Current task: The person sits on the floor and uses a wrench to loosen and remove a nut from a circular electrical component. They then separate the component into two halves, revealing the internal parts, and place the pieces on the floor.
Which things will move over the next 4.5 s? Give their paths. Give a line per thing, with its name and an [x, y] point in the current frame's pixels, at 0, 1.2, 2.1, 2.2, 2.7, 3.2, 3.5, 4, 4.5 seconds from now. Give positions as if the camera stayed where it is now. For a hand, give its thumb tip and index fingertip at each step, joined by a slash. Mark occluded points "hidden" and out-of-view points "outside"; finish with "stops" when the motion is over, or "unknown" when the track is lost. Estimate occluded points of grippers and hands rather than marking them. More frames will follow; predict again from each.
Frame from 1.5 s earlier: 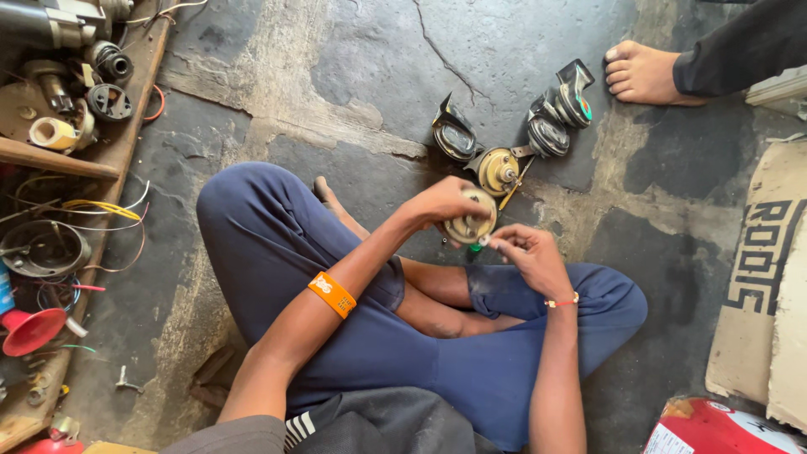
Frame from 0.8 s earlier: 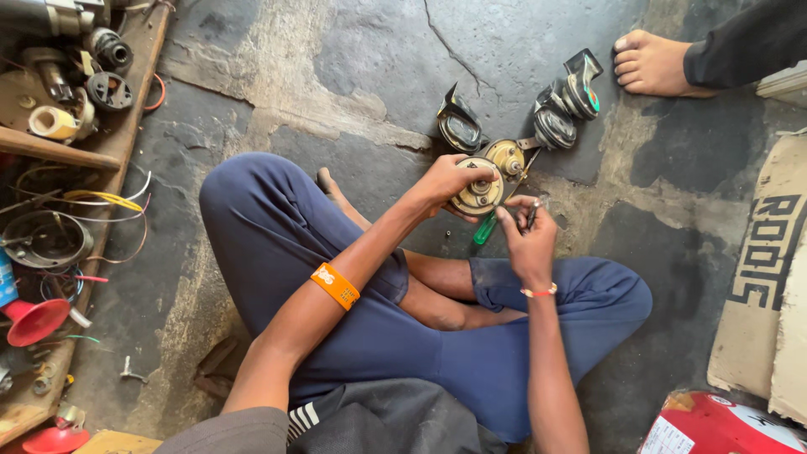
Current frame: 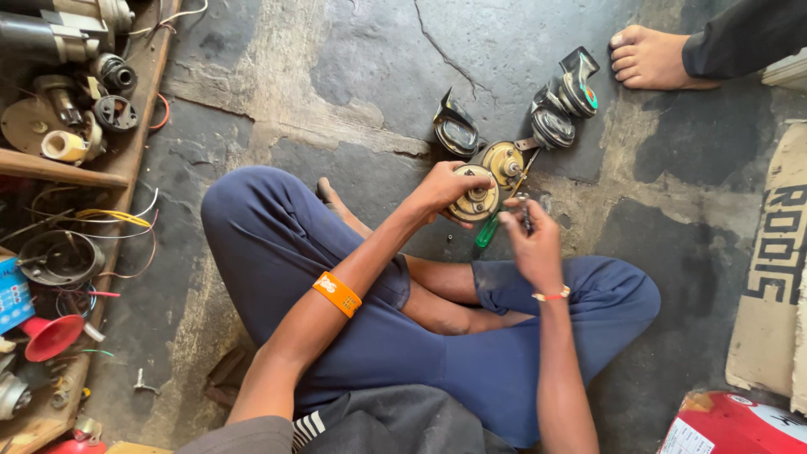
small silver wrench: [526, 217] [496, 221] [496, 229] [495, 228] [490, 229] [501, 223] [493, 235] [513, 219] [512, 220]
left hand: [489, 182]/[487, 181] [498, 181]/[491, 164] [494, 178]/[488, 170] [496, 179]/[489, 170] [497, 185]/[489, 166] [500, 192]/[494, 168] [494, 209]/[493, 189] [494, 182]/[487, 175] [495, 192]/[484, 183]
right hand: [507, 215]/[505, 208] [499, 216]/[488, 216] [500, 218]/[489, 220] [499, 218]/[487, 220] [498, 217]/[490, 221] [502, 220]/[492, 219] [496, 235]/[486, 235] [493, 217]/[499, 213] [495, 216]/[499, 212]

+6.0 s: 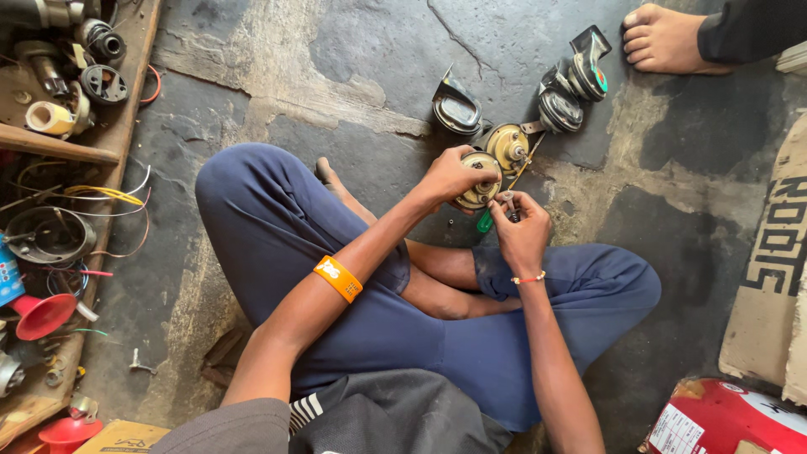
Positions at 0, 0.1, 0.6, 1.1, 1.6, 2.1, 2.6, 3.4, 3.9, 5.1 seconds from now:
small silver wrench: [511, 207] [512, 207] [512, 206] [514, 206] [514, 206] [514, 205] [515, 206] [514, 205] [519, 207] [476, 214]
left hand: [497, 176]/[486, 165] [497, 176]/[486, 165] [496, 174]/[486, 163] [499, 176]/[486, 163] [499, 175]/[487, 163] [498, 174]/[487, 163] [498, 174]/[486, 160] [498, 174]/[488, 160] [500, 174]/[488, 163] [496, 155]/[494, 153]

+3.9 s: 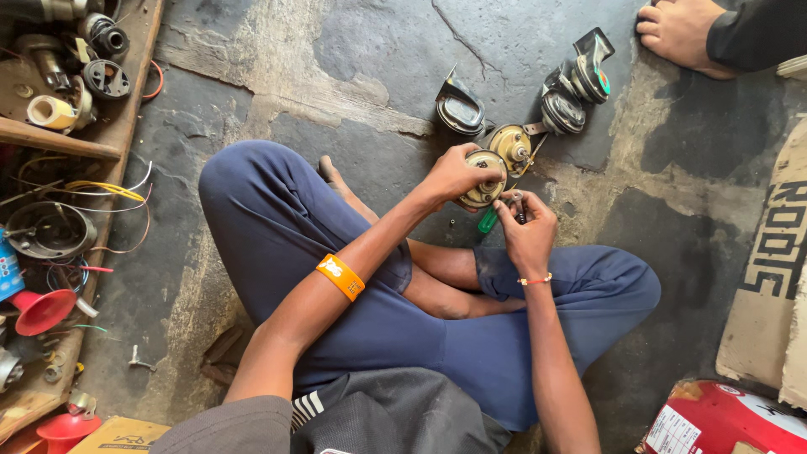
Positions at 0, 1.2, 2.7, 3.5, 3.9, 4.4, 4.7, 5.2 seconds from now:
small silver wrench: [520, 208] [476, 214] [455, 209] stops
left hand: [501, 175]/[489, 164] [498, 156]/[495, 153] [505, 181]/[516, 163] [507, 177]/[512, 166] stops
right hand: [496, 203]/[500, 200] [498, 212]/[502, 201] [516, 204]/[521, 198] [513, 205]/[519, 198] [514, 206]/[527, 197] [517, 204]/[527, 195] [509, 208]/[515, 202] [508, 204]/[513, 199]

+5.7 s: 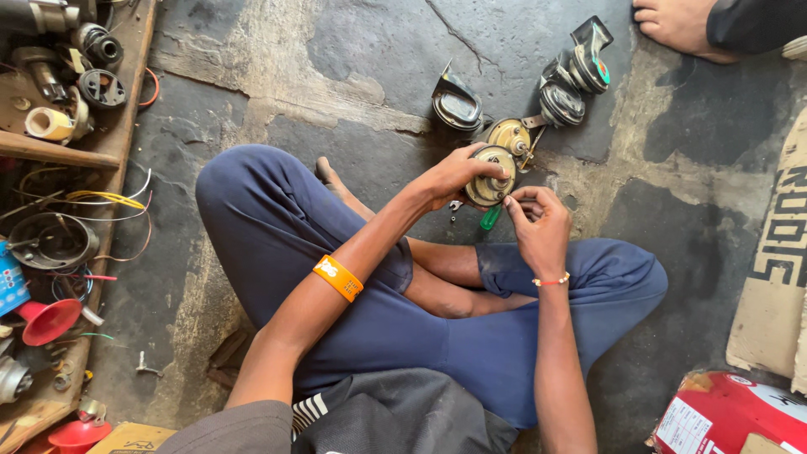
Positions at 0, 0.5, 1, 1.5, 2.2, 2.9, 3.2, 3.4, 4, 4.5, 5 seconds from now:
round brass-faced horn with black body: [490, 175] [490, 174] [487, 174] [487, 174] [485, 177] [486, 175] [485, 175] [484, 175] [462, 119] [484, 137] [472, 128]
left hand: [503, 173]/[505, 160] [502, 172]/[504, 159] [501, 172]/[503, 160] [502, 173]/[504, 160] [500, 175]/[501, 162] [499, 173]/[500, 160] [499, 172]/[500, 159] [498, 173]/[499, 158] [472, 106]/[477, 104] [485, 128]/[483, 127] [468, 96]/[483, 111]
right hand: [507, 199]/[512, 197] [506, 200]/[515, 194] [506, 201]/[517, 191] [504, 202]/[514, 191] [501, 200]/[509, 196] [502, 200]/[510, 193] [501, 200]/[511, 193] [503, 197]/[508, 191] [459, 209]/[459, 194] [455, 208]/[448, 197] [473, 206]/[474, 200]

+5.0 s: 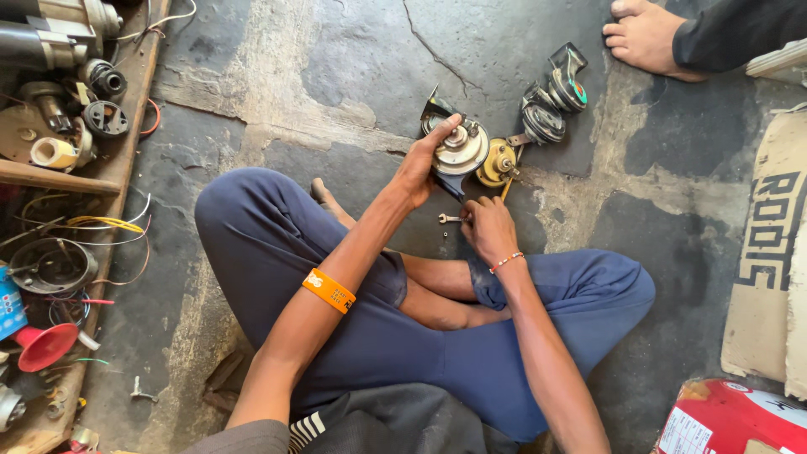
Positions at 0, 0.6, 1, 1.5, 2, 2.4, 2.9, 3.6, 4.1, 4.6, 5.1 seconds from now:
round brass-faced horn with black body: [460, 148] [460, 148] [462, 154] [463, 158] [464, 184] [467, 165] [472, 164] [467, 191] [469, 166] [475, 173] [461, 180]
small silver wrench: [453, 218] [511, 194] [492, 196] [491, 191] [493, 213] [487, 210] [488, 208] [495, 215] [494, 212] [500, 203] [504, 197]
left hand: [455, 117]/[470, 131] [475, 145]/[467, 129] [480, 158]/[462, 137] [484, 163]/[469, 138] [483, 190]/[483, 172] [489, 173]/[471, 138] [492, 182]/[475, 140] [482, 194]/[481, 175] [491, 176]/[472, 141] [494, 187]/[485, 148] [483, 180]/[467, 158]
right hand: [465, 222]/[467, 216] [511, 192]/[504, 184] [491, 194]/[481, 191] [493, 198]/[479, 197] [496, 219]/[487, 230] [488, 202]/[479, 208] [490, 200]/[488, 203] [503, 217]/[495, 214] [492, 201]/[490, 203] [500, 204]/[496, 204] [509, 203]/[501, 206]

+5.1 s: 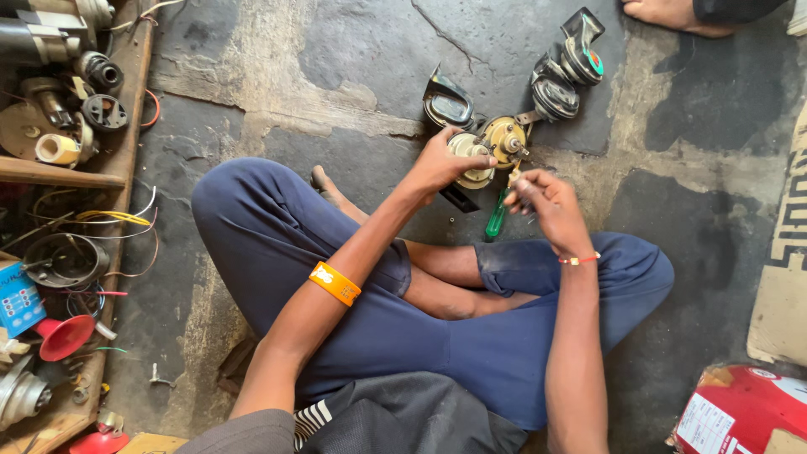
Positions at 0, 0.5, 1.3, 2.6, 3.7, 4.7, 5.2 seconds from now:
small silver wrench: [514, 179] [505, 203] [511, 194] [516, 183] stops
right hand: [520, 184]/[512, 188] [509, 184]/[501, 187] [510, 193]/[508, 194] [497, 186]/[499, 181] stops

